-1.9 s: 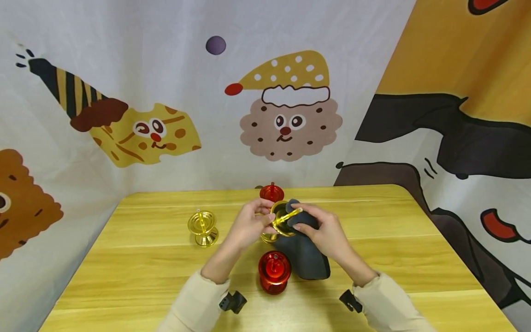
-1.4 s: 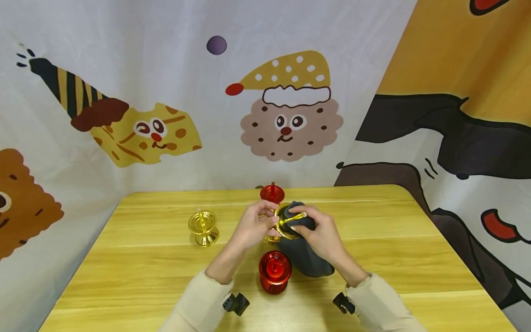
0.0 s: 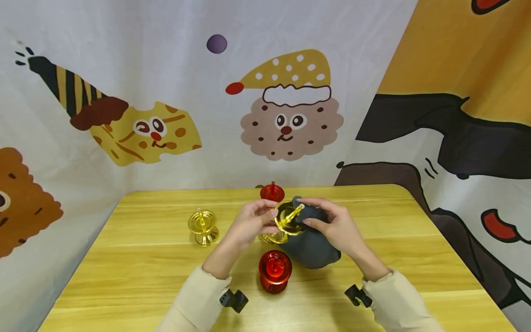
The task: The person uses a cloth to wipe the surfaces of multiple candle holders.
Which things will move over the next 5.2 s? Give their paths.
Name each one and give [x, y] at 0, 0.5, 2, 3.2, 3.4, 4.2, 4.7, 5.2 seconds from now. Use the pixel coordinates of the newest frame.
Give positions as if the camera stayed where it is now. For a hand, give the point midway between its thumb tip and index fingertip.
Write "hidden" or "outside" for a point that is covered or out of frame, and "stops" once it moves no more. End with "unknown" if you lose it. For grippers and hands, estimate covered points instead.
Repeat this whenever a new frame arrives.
dark gray cloth: [310, 241] [307, 243] [311, 250] [304, 249] [311, 250] [305, 250] [314, 237] [307, 251]
right hand: [304, 212] [295, 221] [303, 227] [303, 219] [303, 220] [300, 224] [315, 210] [304, 223]

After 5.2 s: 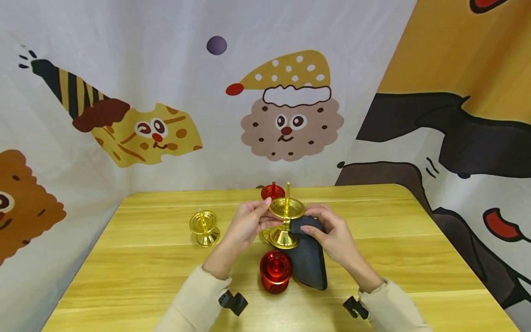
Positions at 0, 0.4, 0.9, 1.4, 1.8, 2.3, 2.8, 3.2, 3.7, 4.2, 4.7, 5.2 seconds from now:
gold candle holder: [286, 222] [292, 217] [294, 214] [287, 216] [294, 216] [290, 218] [291, 218] [295, 214] [294, 217] [294, 223] [277, 212] [244, 213]
dark gray cloth: [307, 251] [308, 248] [310, 248] [306, 244] [309, 248] [309, 245] [308, 246] [307, 248] [307, 249] [310, 251] [312, 241] [325, 239]
left hand: [276, 204] [285, 206] [291, 219] [293, 223] [289, 223] [290, 224] [293, 223] [289, 219] [286, 216] [282, 202] [262, 197] [233, 206]
right hand: [304, 223] [309, 216] [308, 214] [297, 217] [307, 215] [302, 219] [302, 218] [307, 215] [307, 219] [306, 221] [316, 215] [341, 212]

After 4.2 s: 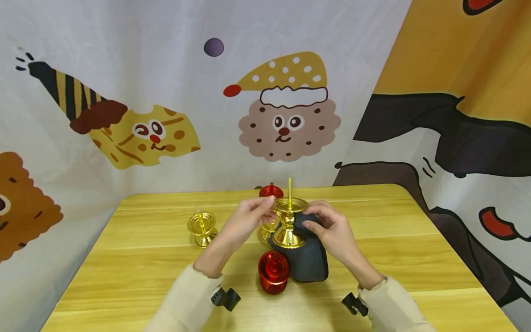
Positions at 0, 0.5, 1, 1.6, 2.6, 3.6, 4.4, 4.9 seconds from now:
gold candle holder: [290, 221] [273, 210] [241, 212] [239, 227] stops
gold candle holder: [202, 229] [202, 229] [202, 229] [202, 229] [202, 229] [203, 230] [235, 219] [279, 216]
dark gray cloth: [308, 251] [309, 241] [323, 239] [323, 247] [323, 250] [321, 251] [323, 239] [308, 241]
left hand: [279, 202] [260, 197] [232, 206] [230, 221] [198, 226] [188, 228] [221, 214] [268, 214]
right hand: [304, 221] [314, 215] [338, 212] [338, 217] [337, 220] [336, 222] [332, 209] [303, 211]

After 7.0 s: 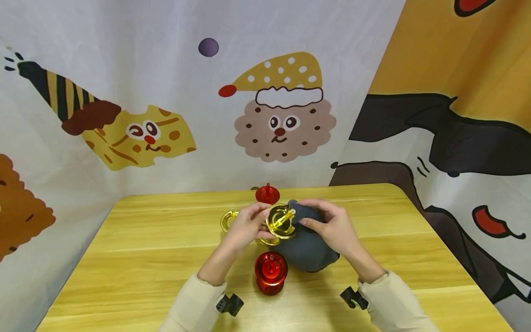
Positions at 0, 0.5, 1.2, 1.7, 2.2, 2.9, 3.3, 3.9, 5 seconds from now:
right hand: [301, 213] [288, 226] [299, 217] [295, 224] [296, 229] [298, 230] [298, 228] [299, 232] [308, 225]

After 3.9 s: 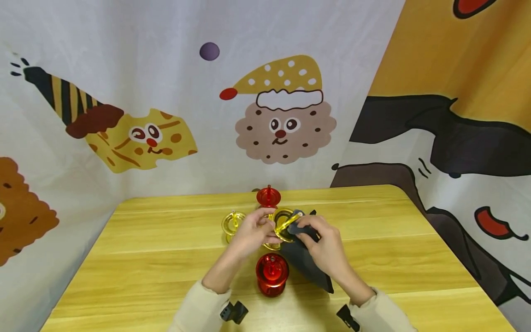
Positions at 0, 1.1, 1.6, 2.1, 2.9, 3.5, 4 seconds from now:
left hand: [278, 219] [270, 218] [272, 212] [281, 216] [290, 231] [289, 231] [284, 229]
right hand: [300, 233] [308, 226] [305, 226] [308, 219] [296, 227] [299, 229] [301, 225]

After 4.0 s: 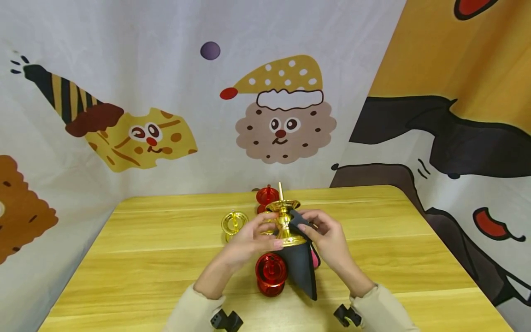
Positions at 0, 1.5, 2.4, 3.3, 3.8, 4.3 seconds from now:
gold candle holder: [285, 222] [287, 231] [265, 220] [199, 219] [199, 232] [199, 232]
dark gray cloth: [300, 256] [301, 261] [302, 253] [316, 253] [316, 254] [337, 233]
left hand: [284, 229] [281, 225] [250, 207] [185, 210] [186, 224] [186, 226]
right hand: [300, 225] [301, 232] [311, 229] [333, 226] [333, 226] [356, 203]

